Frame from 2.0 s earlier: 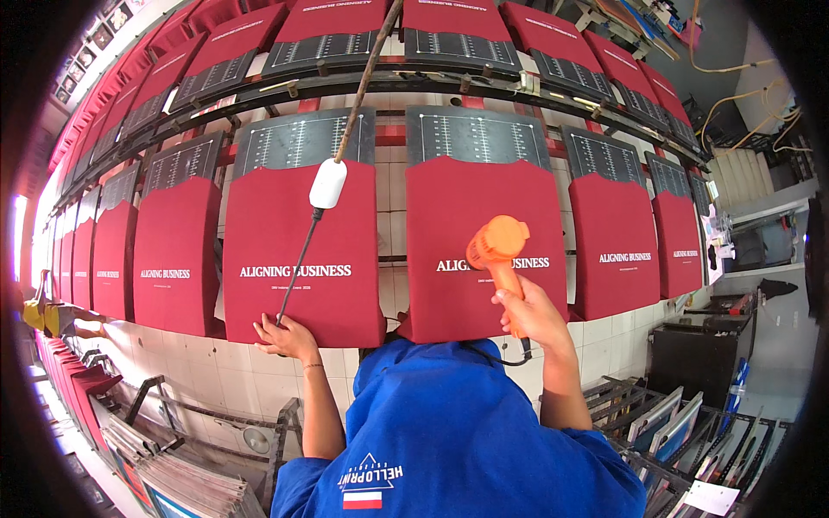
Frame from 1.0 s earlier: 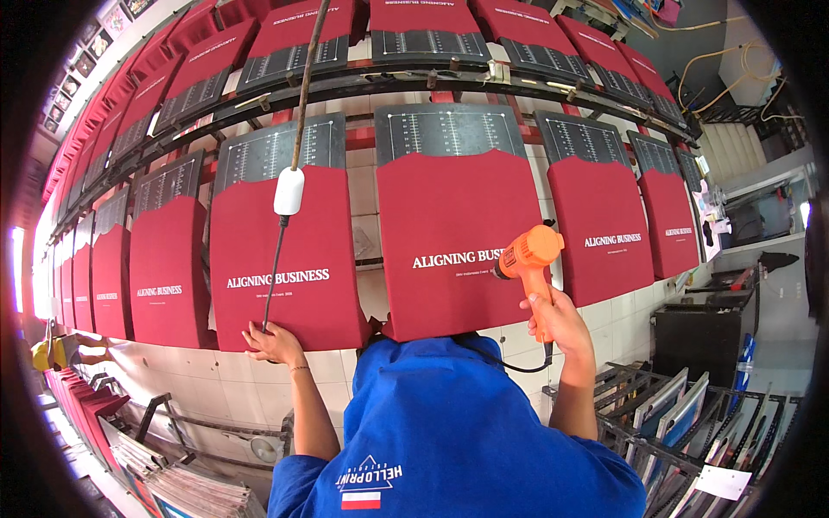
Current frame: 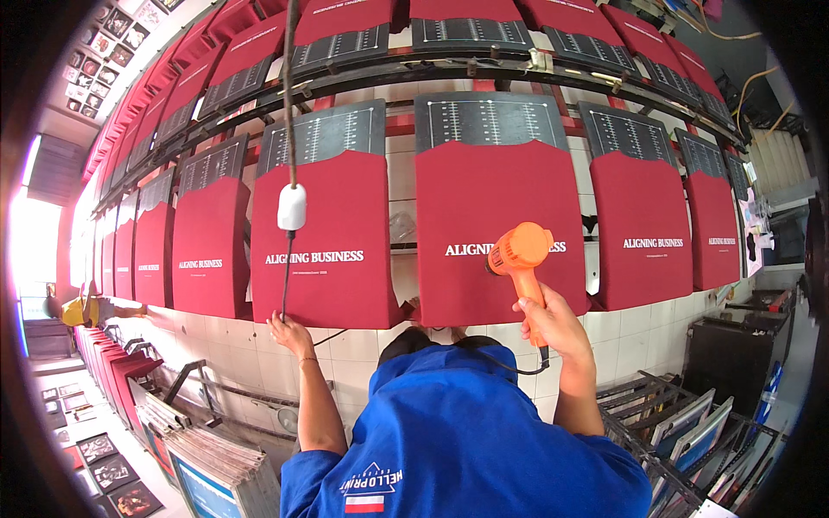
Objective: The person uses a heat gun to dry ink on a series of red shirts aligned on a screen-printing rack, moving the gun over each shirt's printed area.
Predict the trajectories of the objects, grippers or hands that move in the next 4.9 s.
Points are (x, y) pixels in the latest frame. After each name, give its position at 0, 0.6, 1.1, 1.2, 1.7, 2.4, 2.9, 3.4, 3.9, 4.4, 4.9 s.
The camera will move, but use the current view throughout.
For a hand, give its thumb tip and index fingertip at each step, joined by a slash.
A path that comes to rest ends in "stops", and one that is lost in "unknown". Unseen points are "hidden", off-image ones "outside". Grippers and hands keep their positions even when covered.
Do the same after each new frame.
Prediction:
orange heat gun: (521, 258) (355, 248) (343, 245) (341, 245) (342, 253) (328, 248) (316, 245) (305, 249) (294, 248) (285, 245) (276, 244)
power cord with white socket: (291, 208) (174, 225) (197, 204) (198, 203) (204, 210) (210, 214) (194, 204) (203, 206) (206, 207) (201, 202) (212, 206)
left hand: (283, 315)/(273, 310) (192, 297)/(184, 295) (200, 299)/(195, 303) stops
right hand: (525, 299)/(517, 290) (356, 289)/(360, 286) (333, 281)/(347, 275) (333, 281)/(344, 278) (334, 289)/(346, 283) (323, 285)/(333, 280) (310, 282)/(321, 278) (303, 283)/(314, 280) (293, 283)/(303, 280) (283, 280)/(294, 276) (274, 279)/(285, 276)

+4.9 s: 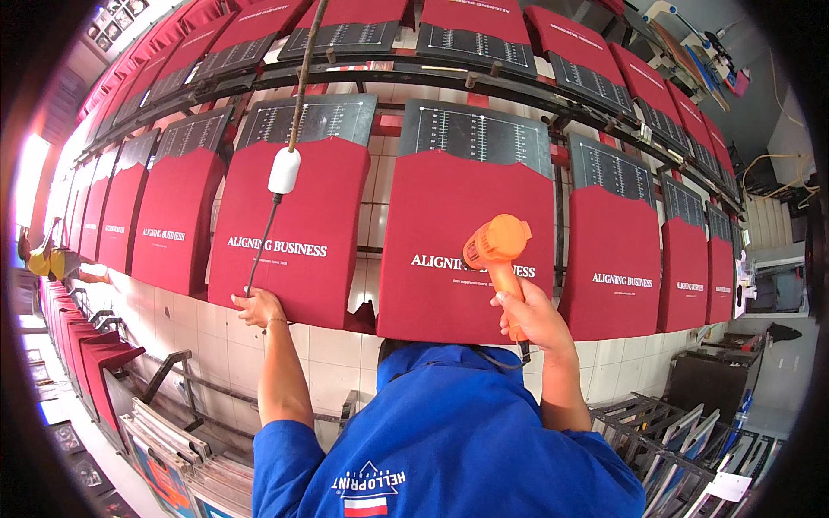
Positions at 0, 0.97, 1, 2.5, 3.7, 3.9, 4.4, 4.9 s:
orange heat gun: (497, 251) (466, 251) (466, 251) (434, 246) (535, 284) (536, 284) (498, 277) (312, 246)
power cord with white socket: (284, 172) (287, 163) (285, 162) (309, 167) (287, 164) (283, 169) (243, 197) (125, 199)
left hand: (245, 289)/(231, 298) (246, 289)/(232, 298) (246, 289)/(232, 298) (252, 293)/(236, 297) (249, 292)/(235, 296) (248, 293)/(233, 296) (218, 304)/(210, 301) (140, 275)/(136, 272)
right hand: (503, 293)/(495, 290) (477, 291)/(472, 289) (477, 290)/(472, 289) (436, 288)/(434, 285) (529, 320)/(523, 315) (533, 320)/(525, 315) (501, 317)/(491, 308) (310, 304)/(321, 283)

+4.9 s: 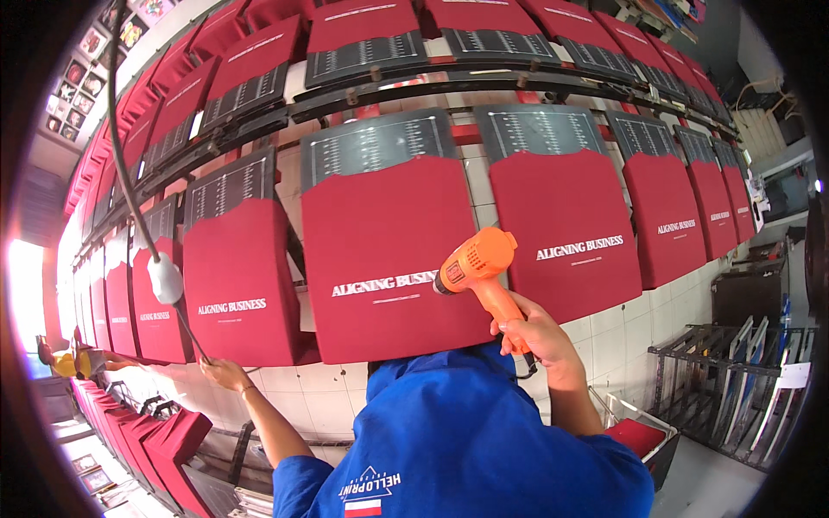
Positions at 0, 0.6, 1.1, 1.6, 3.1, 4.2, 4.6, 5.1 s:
orange heat gun: (478, 268) (470, 266) (469, 263) (466, 271) (421, 268) (375, 275) (360, 278) (353, 279)
power cord with white socket: (164, 280) (210, 253) (201, 250) (204, 251) hidden (237, 249) (244, 240) (247, 236)
right hand: (504, 323)/(492, 301) (463, 316)/(464, 320) (467, 315)/(466, 313) (469, 323)/(468, 321) (429, 323)/(432, 325) (382, 327)/(388, 327) (369, 328)/(377, 330) (361, 331)/(367, 329)

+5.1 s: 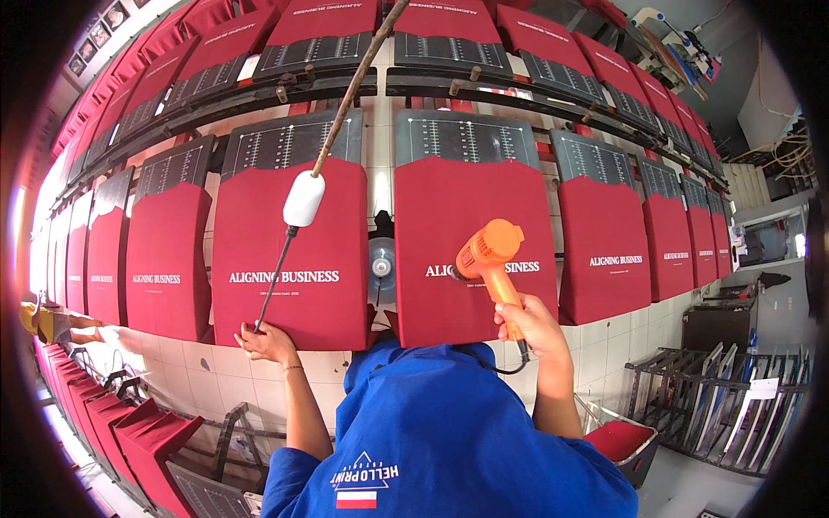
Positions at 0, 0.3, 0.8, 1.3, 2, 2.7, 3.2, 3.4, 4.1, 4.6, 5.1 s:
orange heat gun: (490, 256) (484, 256) (471, 255) (453, 257) (475, 253) (534, 273) (541, 275) (521, 274) (326, 257) (323, 260) (326, 270)
power cord with white socket: (304, 199) (315, 203) (316, 200) (317, 197) (313, 197) (297, 197) (270, 213) (230, 224) (131, 220) (165, 221) (164, 217)
right hand: (498, 306)/(494, 306) (490, 306)/(487, 308) (480, 305)/(479, 308) (468, 308)/(469, 310) (483, 306)/(482, 308) (535, 320)/(530, 318) (545, 320)/(538, 321) (526, 322)/(519, 323) (324, 309)/(329, 311) (315, 312)/(321, 313) (319, 323)/(324, 324)

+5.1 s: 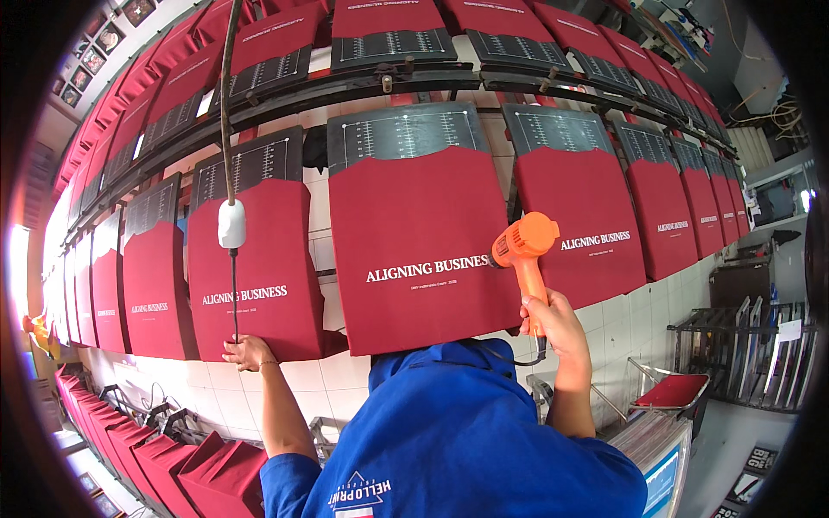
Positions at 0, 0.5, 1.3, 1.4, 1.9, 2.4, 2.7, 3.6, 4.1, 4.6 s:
orange heat gun: (525, 249) (508, 247) (485, 251) (485, 249) (467, 252) (446, 252) (435, 255) (402, 262) (388, 263) (374, 263)
power cord with white socket: (232, 225) (228, 212) (244, 208) (249, 207) (258, 209) (275, 212) (280, 218) (303, 196) (316, 200) (307, 200)
right hand: (528, 298)/(523, 300) (518, 296)/(515, 299) (499, 300)/(497, 303) (495, 300)/(494, 304) (482, 303)/(481, 305) (461, 302)/(460, 305) (448, 306)/(449, 307) (415, 312)/(418, 314) (399, 315)/(405, 317) (383, 317)/(392, 318)

